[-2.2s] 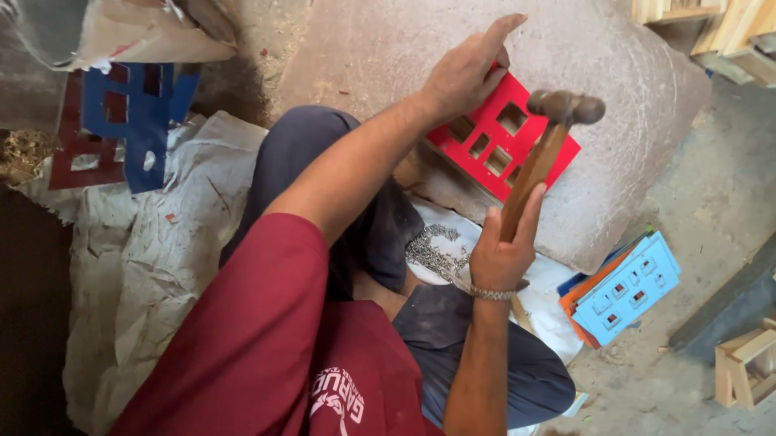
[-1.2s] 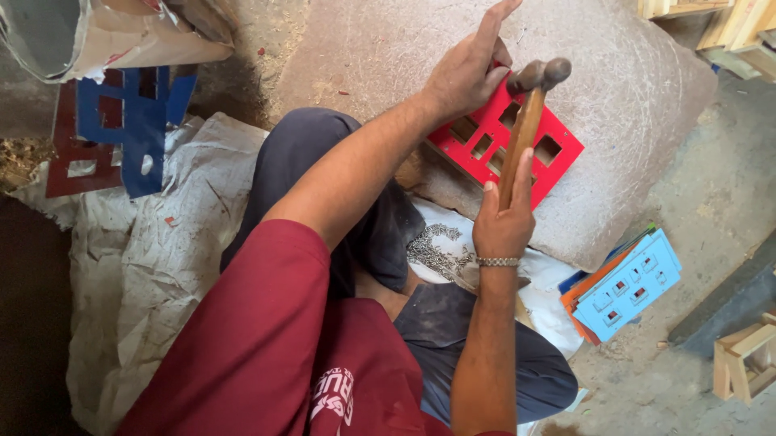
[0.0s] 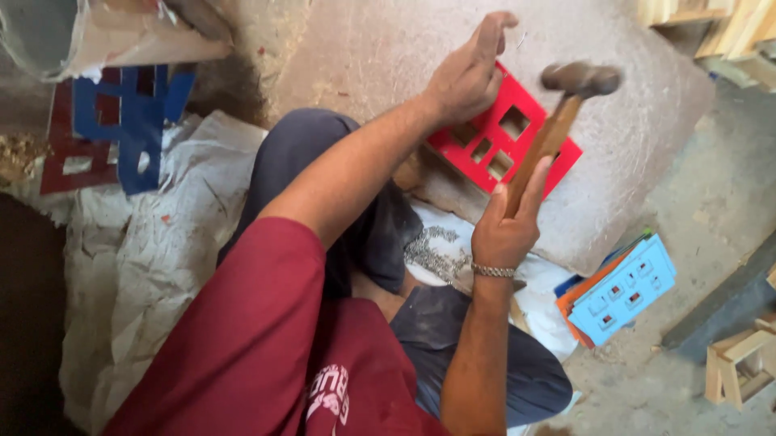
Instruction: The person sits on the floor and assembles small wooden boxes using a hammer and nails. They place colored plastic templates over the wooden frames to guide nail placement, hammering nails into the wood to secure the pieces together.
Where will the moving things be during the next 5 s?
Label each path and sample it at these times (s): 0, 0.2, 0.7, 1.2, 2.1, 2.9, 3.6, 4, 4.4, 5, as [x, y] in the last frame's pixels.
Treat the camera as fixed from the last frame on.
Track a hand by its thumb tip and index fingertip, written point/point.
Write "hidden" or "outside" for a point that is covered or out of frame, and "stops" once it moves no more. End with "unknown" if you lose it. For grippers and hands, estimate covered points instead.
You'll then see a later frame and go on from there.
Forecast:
wooden-handled ball-peen hammer: [552, 136] [523, 158] [481, 249] [552, 270] [520, 268] [659, 231] [535, 272] [519, 266] [519, 271] [528, 262]
wooden box with red cut-out panel: [503, 137] [502, 150] [499, 130] [488, 150] [531, 128] [529, 112] [462, 143] stops
left hand: [489, 68]/[506, 18] [487, 76]/[510, 32] [505, 99]/[487, 88] [450, 143]/[452, 122] [535, 162]/[569, 114] [549, 151]/[561, 104] [477, 259]/[474, 247] [428, 275]/[433, 271] [441, 274]/[453, 274] [539, 129]/[551, 127]
right hand: [499, 188]/[546, 158] [481, 207]/[526, 182] [444, 282]/[487, 259] [510, 284]/[552, 273] [485, 285]/[518, 271] [574, 263]/[641, 262] [506, 285]/[539, 273] [486, 286]/[529, 269] [488, 287]/[525, 270] [500, 278]/[532, 263]

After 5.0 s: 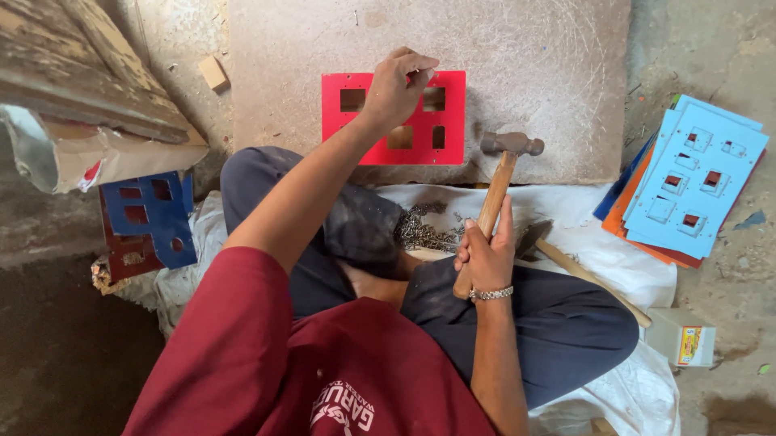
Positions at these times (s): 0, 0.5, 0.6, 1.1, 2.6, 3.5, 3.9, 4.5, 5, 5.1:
wooden-handled ball-peen hammer: [496, 196] [495, 190] [492, 183] [472, 125] [504, 114] [487, 202] [495, 208] [491, 197] [502, 198] [501, 200]
left hand: [425, 73]/[434, 64] [432, 74]/[438, 71] [432, 77]/[439, 72] [425, 79]/[421, 45] [409, 72]/[401, 37] [431, 243]/[432, 233] [419, 249]/[429, 246] [426, 240]/[426, 236] [427, 227]/[430, 224] [423, 230]/[427, 225]
right hand: [469, 224]/[507, 196] [465, 222]/[506, 192] [461, 224]/[501, 192] [449, 188]/[477, 150] [452, 158]/[479, 130] [472, 222]/[479, 209] [474, 231]/[472, 231] [473, 228]/[468, 210] [475, 226]/[483, 216] [474, 226]/[481, 215]

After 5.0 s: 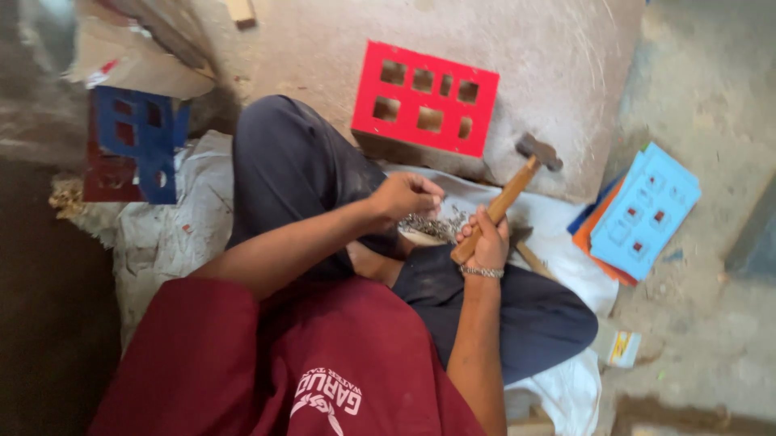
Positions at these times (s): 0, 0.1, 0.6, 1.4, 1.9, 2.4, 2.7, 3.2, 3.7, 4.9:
wooden-handled ball-peen hammer: [513, 190] [511, 192] [516, 185] [519, 180] [472, 135] [426, 61] [427, 57] [428, 38] [445, 61] [533, 170]
wooden box with red cut-out panel: [424, 99] [424, 99] [424, 99] [424, 99] [424, 99] [424, 99] [424, 99] [427, 78] [430, 82] [469, 32]
small metal nail: [441, 200] [443, 199] [439, 170] [413, 32] [411, 30] [403, 22] [405, 23] [401, 24] hidden hidden
left hand: [437, 202]/[440, 200] [434, 202]/[437, 199] [436, 169]/[433, 171] [406, 29]/[411, 26] [404, 33]/[408, 33] [400, 28]/outside [401, 28]/outside [396, 26]/outside [387, 31]/outside [418, 86]/[447, 81]
right hand: [483, 210]/[489, 203] [481, 210]/[488, 202] [487, 202]/[494, 192] [497, 200]/[502, 183] [444, 184]/[478, 155] [415, 126]/[441, 83] [418, 124]/[442, 79] [419, 107]/[444, 62] [424, 129]/[453, 90] [502, 181]/[538, 176]

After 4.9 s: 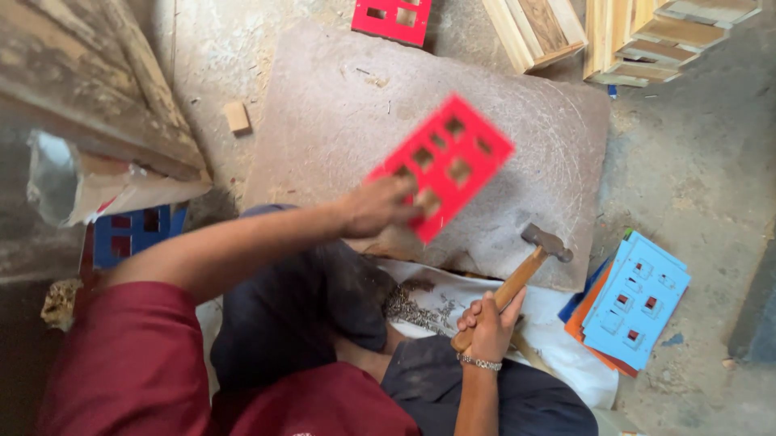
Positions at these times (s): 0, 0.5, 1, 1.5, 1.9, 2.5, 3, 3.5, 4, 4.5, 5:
wooden-handled ball-peen hammer: [518, 281] [527, 264] [533, 254] [523, 255] [506, 273] [508, 275] [513, 274] [541, 240] [455, 322] [509, 250] [479, 318]
wooden box with red cut-out panel: [440, 167] [404, 5] [378, 37] stops
open wooden box: [536, 30] [536, 30] [529, 39] [522, 48] [445, 205] [439, 192] [441, 182] [442, 171] [448, 172] [482, 177] [486, 179]
left hand: [399, 214]/[425, 208] [401, 15]/outside unknown
right hand: [489, 295]/[523, 284] [495, 279]/[529, 273] [505, 273]/[531, 267] [501, 272]/[526, 265] [484, 289]/[511, 280] [483, 297]/[512, 283] [480, 319]/[523, 292] [487, 304]/[530, 275] [424, 374]/[462, 339] [441, 306]/[489, 287] [439, 360]/[480, 330]

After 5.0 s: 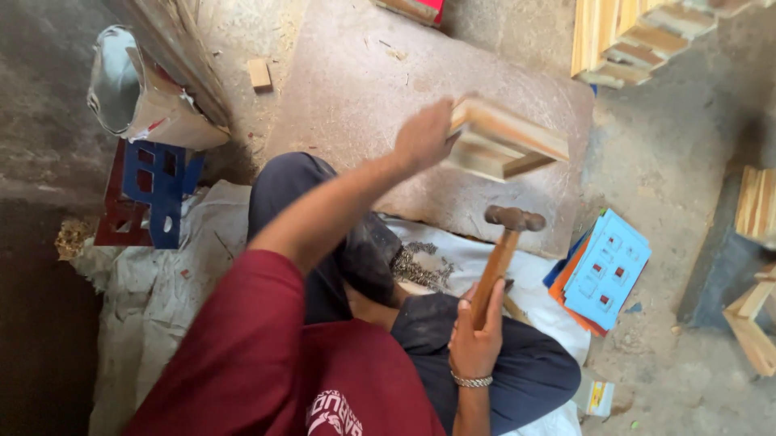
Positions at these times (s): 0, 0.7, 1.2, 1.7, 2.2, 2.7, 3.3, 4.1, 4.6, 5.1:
wooden-handled ball-peen hammer: [498, 263] [524, 179] [537, 189] [555, 233] [525, 249] stops
open wooden box: [504, 139] [476, 130] [472, 131] [458, 127] [435, 170] [459, 185] [418, 177] [437, 175] [434, 170] [432, 181]
light blue cut-out panel: [607, 271] [607, 271] [607, 271] [607, 271] [607, 271] [617, 275] [471, 180] [438, 167] stops
left hand: [457, 129]/[451, 108] [482, 106]/[479, 99] [478, 109]/[476, 101] [449, 90]/[435, 74] [398, 158]/[375, 132] [414, 217]/[423, 210] [391, 132]/[384, 116] [393, 122]/[391, 123] [392, 109]/[382, 113] [383, 123]/[378, 125]
right hand: [461, 299]/[499, 274] [494, 240]/[536, 213] [491, 241]/[532, 215] [512, 262]/[552, 246] [517, 268]/[540, 257] [575, 283]/[586, 297] [473, 249]/[486, 237] [452, 224]/[466, 208] [453, 225]/[464, 206] [458, 225]/[494, 204]

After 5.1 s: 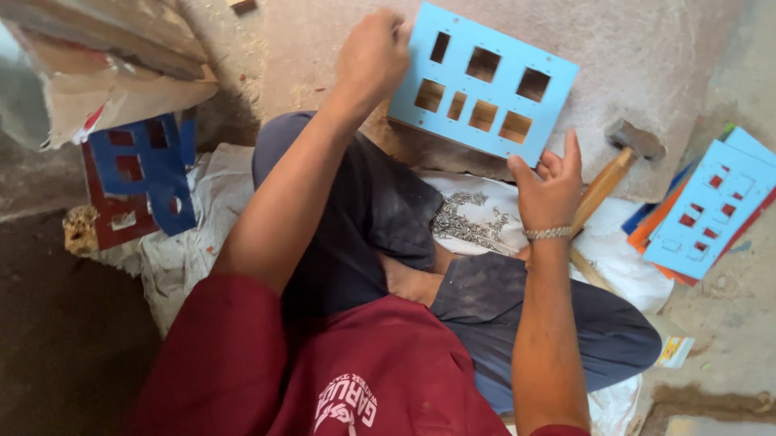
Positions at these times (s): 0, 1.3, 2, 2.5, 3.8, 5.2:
wooden-handled ball-peen hammer: [605, 183] [596, 168] [599, 169] [595, 151] [603, 168] [604, 174]
light blue cut-out panel: [483, 84] [498, 93] stops
left hand: [408, 25]/[402, 29] [451, 215]/[461, 209] [473, 196]/[480, 189] [619, 257]/[632, 230] [505, 135]/[508, 128] [549, 67]/[561, 59]
right hand: [513, 158]/[565, 126] [551, 215]/[594, 202] [556, 210]/[582, 191] [543, 204]/[564, 191] [559, 207]/[575, 190] [562, 220]/[605, 200]

